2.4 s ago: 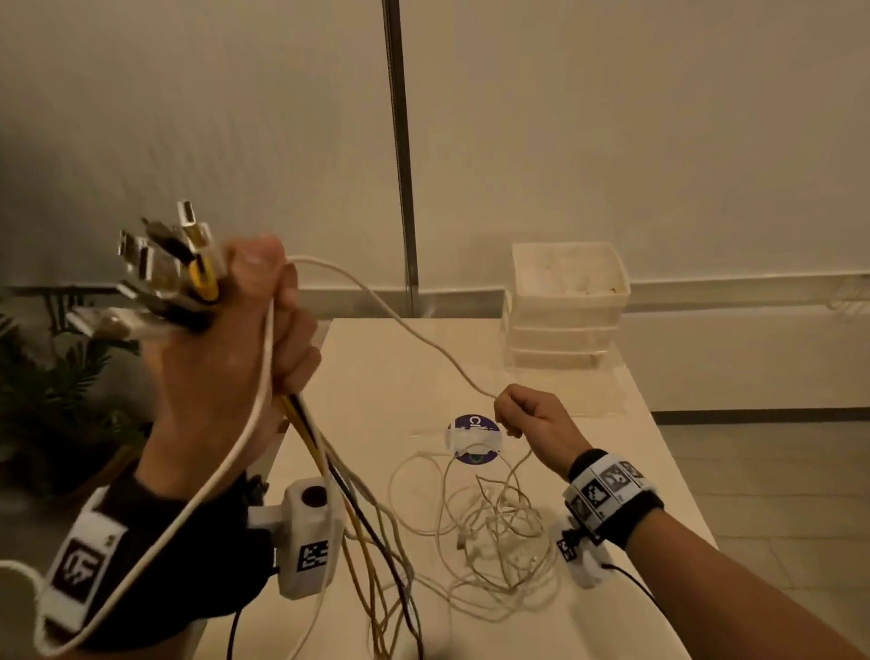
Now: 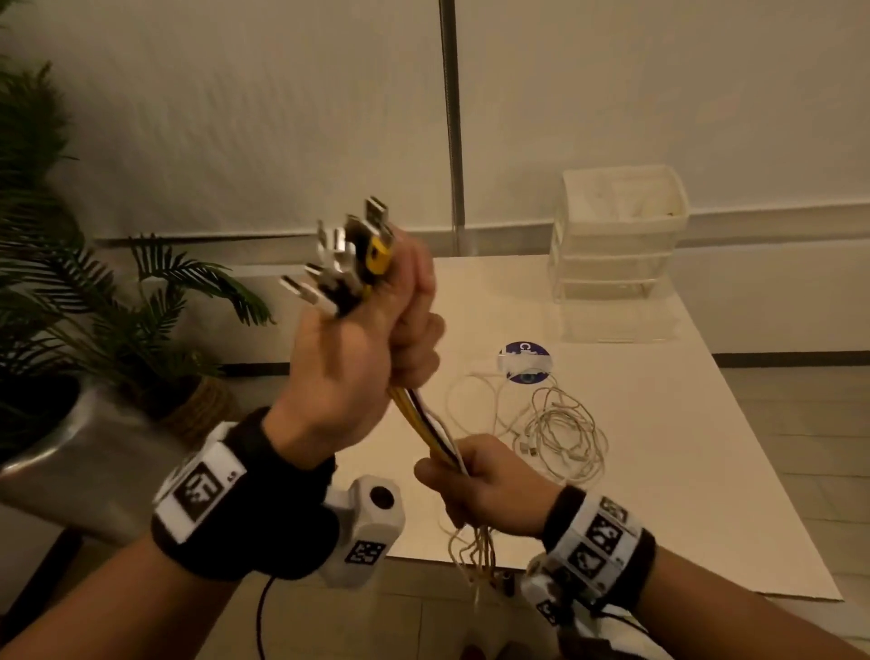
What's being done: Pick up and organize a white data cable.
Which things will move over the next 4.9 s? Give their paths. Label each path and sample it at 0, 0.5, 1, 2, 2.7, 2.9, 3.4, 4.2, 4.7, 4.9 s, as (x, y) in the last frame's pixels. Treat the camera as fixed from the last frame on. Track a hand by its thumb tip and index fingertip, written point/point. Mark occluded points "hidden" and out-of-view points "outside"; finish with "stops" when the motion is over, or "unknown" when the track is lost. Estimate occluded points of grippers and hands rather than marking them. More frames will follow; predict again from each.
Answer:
bundle of mixed cables: (415, 411) (411, 429) (408, 442) (478, 386) (495, 356) (501, 357) (503, 356) (524, 360) (393, 299) (471, 389)
white data cable: hidden hidden hidden (541, 446) (584, 374) (580, 352) (615, 331) (571, 392) (526, 318) (523, 347)

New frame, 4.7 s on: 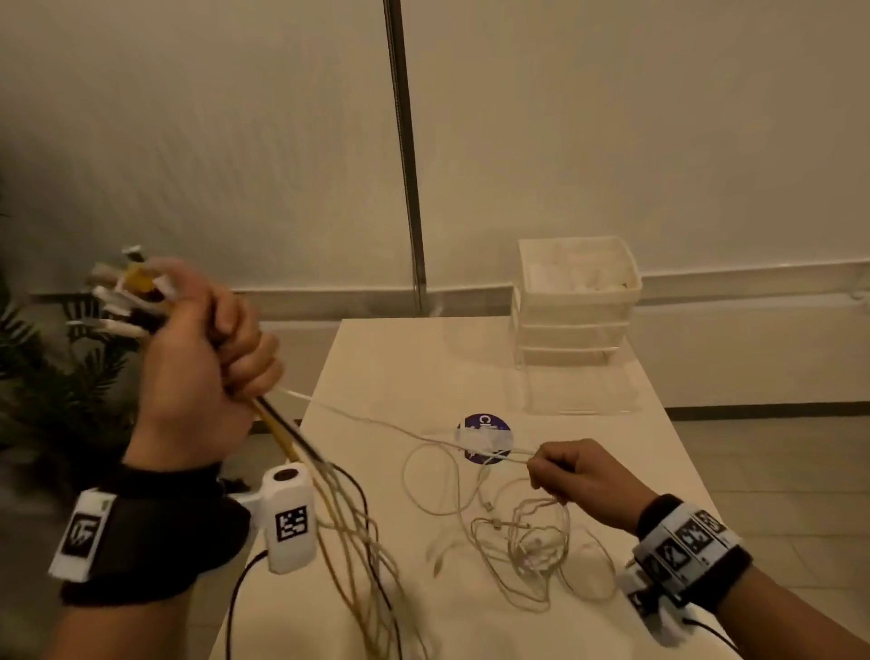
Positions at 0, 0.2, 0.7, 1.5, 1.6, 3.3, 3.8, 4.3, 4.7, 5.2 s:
bundle of mixed cables: (288, 438) (382, 548) (394, 469) (426, 508) (426, 509) hidden hidden hidden (329, 629) (387, 594)
white data cable: (455, 444) (456, 473) (478, 388) (532, 462) (534, 466) hidden hidden hidden hidden hidden
left hand: (196, 259)/(231, 328) (463, 403)/(468, 414) (413, 335)/(425, 360) (472, 407)/(492, 409) (463, 398)/(495, 405) unknown
right hand: (528, 461)/(539, 490) (501, 434)/(516, 466) (506, 415)/(507, 448) (504, 386)/(499, 410) (506, 389)/(501, 413) unknown

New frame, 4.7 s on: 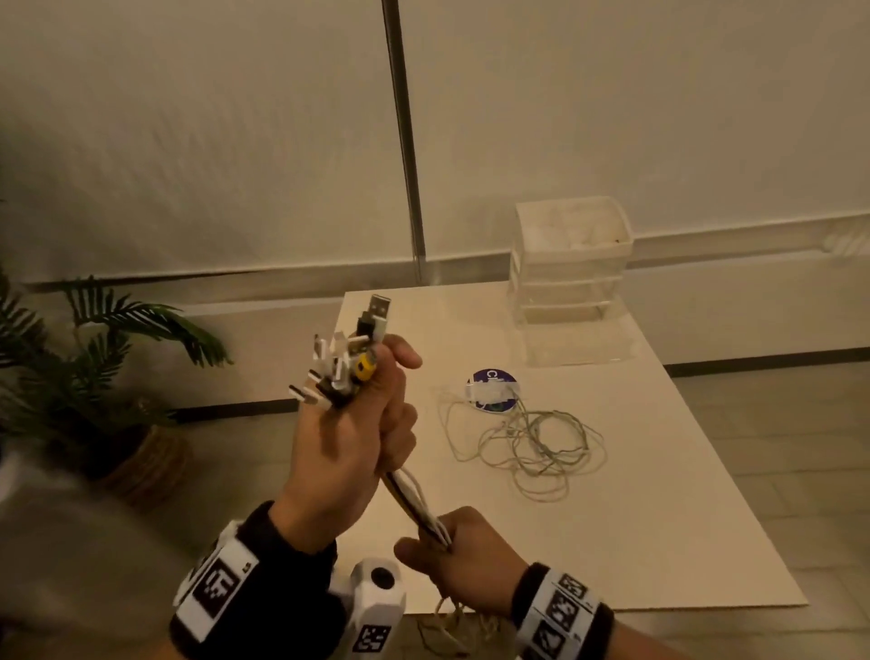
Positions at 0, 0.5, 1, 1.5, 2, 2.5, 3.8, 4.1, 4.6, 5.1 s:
bundle of mixed cables: (405, 497) (445, 475) (494, 446) (497, 420) (492, 407) (489, 424) (434, 462) (410, 375) (380, 391) (450, 415)
kinked off-white data cable: (553, 438) (553, 438) (553, 438) (538, 437) (571, 375) (520, 412) (534, 427) (504, 325) (506, 300) (517, 376)
left hand: (391, 351)/(416, 372) (416, 328)/(426, 382) (460, 351)/(455, 416) (463, 324)/(488, 348) (497, 308)/(508, 305) (513, 315)/(515, 297) (484, 379)/(499, 391) (395, 249)/(409, 273) (366, 262)/(376, 262) (480, 330)/(498, 339)
right hand: (394, 548)/(453, 562) (438, 542)/(489, 562) (573, 423)/(557, 424) (544, 440)/(549, 449) (595, 308)/(581, 308) (498, 361)/(477, 349) (517, 360)/(532, 384) (532, 361)/(529, 378) (539, 342)/(537, 359) (520, 326)/(513, 344)

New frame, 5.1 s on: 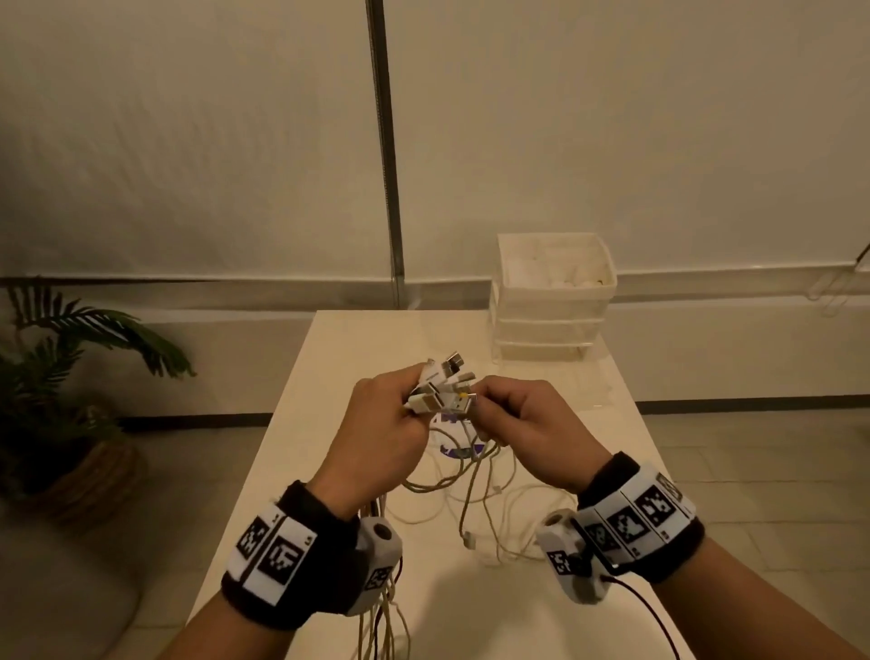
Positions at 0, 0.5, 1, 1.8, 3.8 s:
bundle of mixed cables: (375, 509) (300, 449) (346, 502) (287, 479) hidden
kinked off-white data cable: (455, 474) (386, 356) (420, 492) (409, 369) hidden
left hand: (426, 400)/(441, 419) (284, 307)/(293, 322) (406, 376)/(431, 375) (320, 330)/(327, 343) unknown
right hand: (471, 398)/(461, 421) (475, 412)/(470, 430) (467, 377)/(460, 403) (508, 404)/(503, 432) unknown

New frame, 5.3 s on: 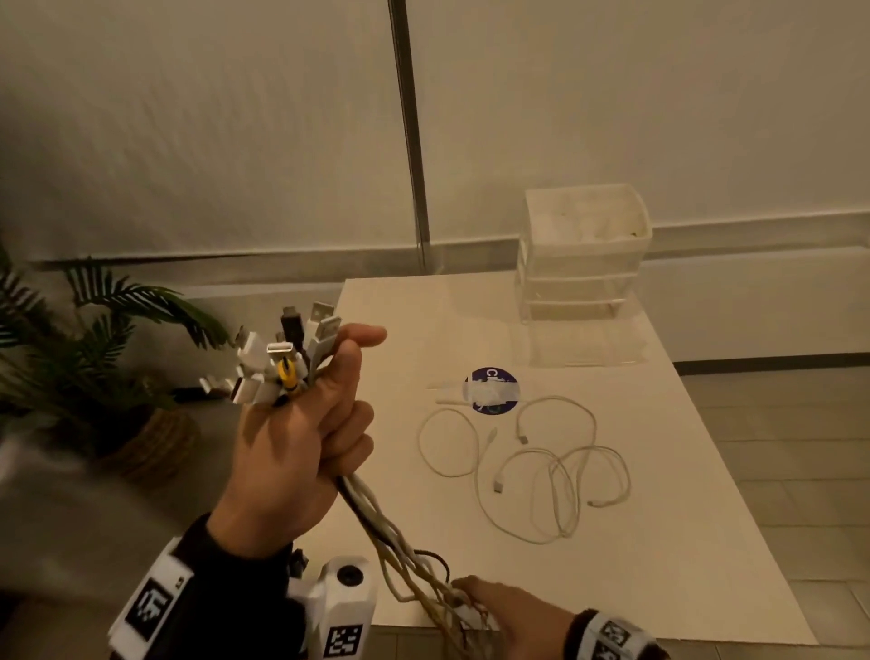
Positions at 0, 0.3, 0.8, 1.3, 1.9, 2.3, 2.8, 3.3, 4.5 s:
bundle of mixed cables: (364, 506) (388, 485) (405, 450) (436, 434) (426, 453) (402, 436) (388, 474) (403, 500) (403, 517)
white data cable: (587, 449) (587, 449) (590, 410) (593, 439) (429, 449) (365, 377) (417, 433) (495, 484) (492, 505)
left hand: (352, 351)/(384, 329) (365, 344)/(387, 310) (374, 327)/(389, 319) (430, 317)/(460, 308) (437, 310)/(474, 289) (373, 299)/(418, 341) (438, 388)/(388, 388) (487, 435)/(493, 428) (481, 413)/(483, 419)
right hand: (460, 620)/(450, 599) (559, 474)/(534, 469) (542, 436)/(529, 421) (590, 347)/(593, 353) (440, 354)/(426, 339) (422, 414)/(403, 405) (478, 444)/(483, 482) (480, 411)/(486, 455) (499, 414)/(505, 455)

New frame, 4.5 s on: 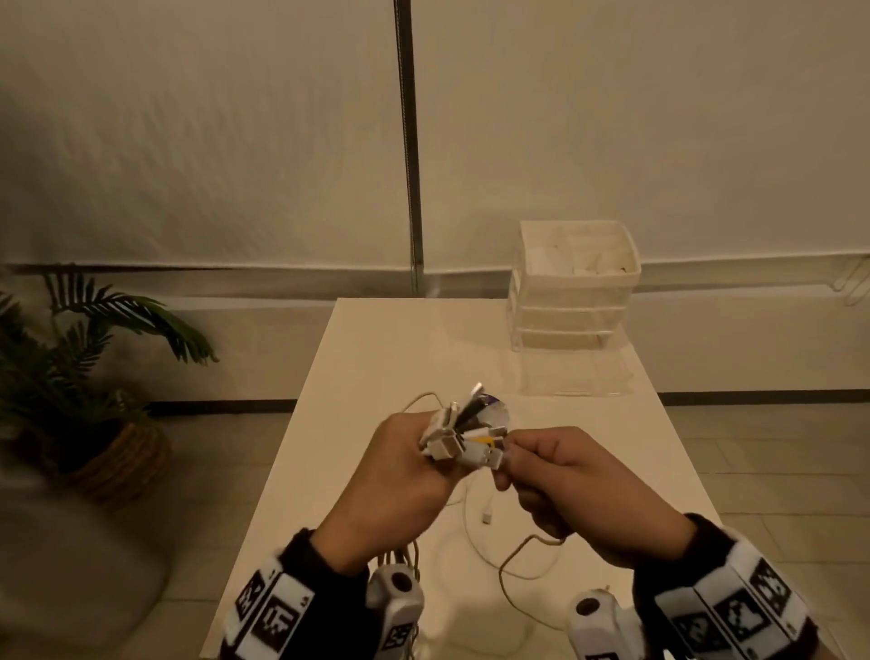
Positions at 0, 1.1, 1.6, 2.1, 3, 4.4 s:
bundle of mixed cables: (400, 555) (192, 483) (279, 543) (362, 562) (387, 529) (450, 488)
white data cable: (514, 555) (355, 431) (485, 503) (426, 614) hidden hidden
thin white data cable: (469, 531) (469, 531) (469, 531) (469, 531) (469, 531) (486, 500)
left hand: (482, 446)/(483, 453) (105, 381)/(143, 391) (339, 392)/(345, 415) (406, 413)/(371, 443) (403, 389)/(376, 421) (449, 344)/(490, 351)
right hand: (500, 448)/(506, 491) (591, 497)/(593, 535) unknown

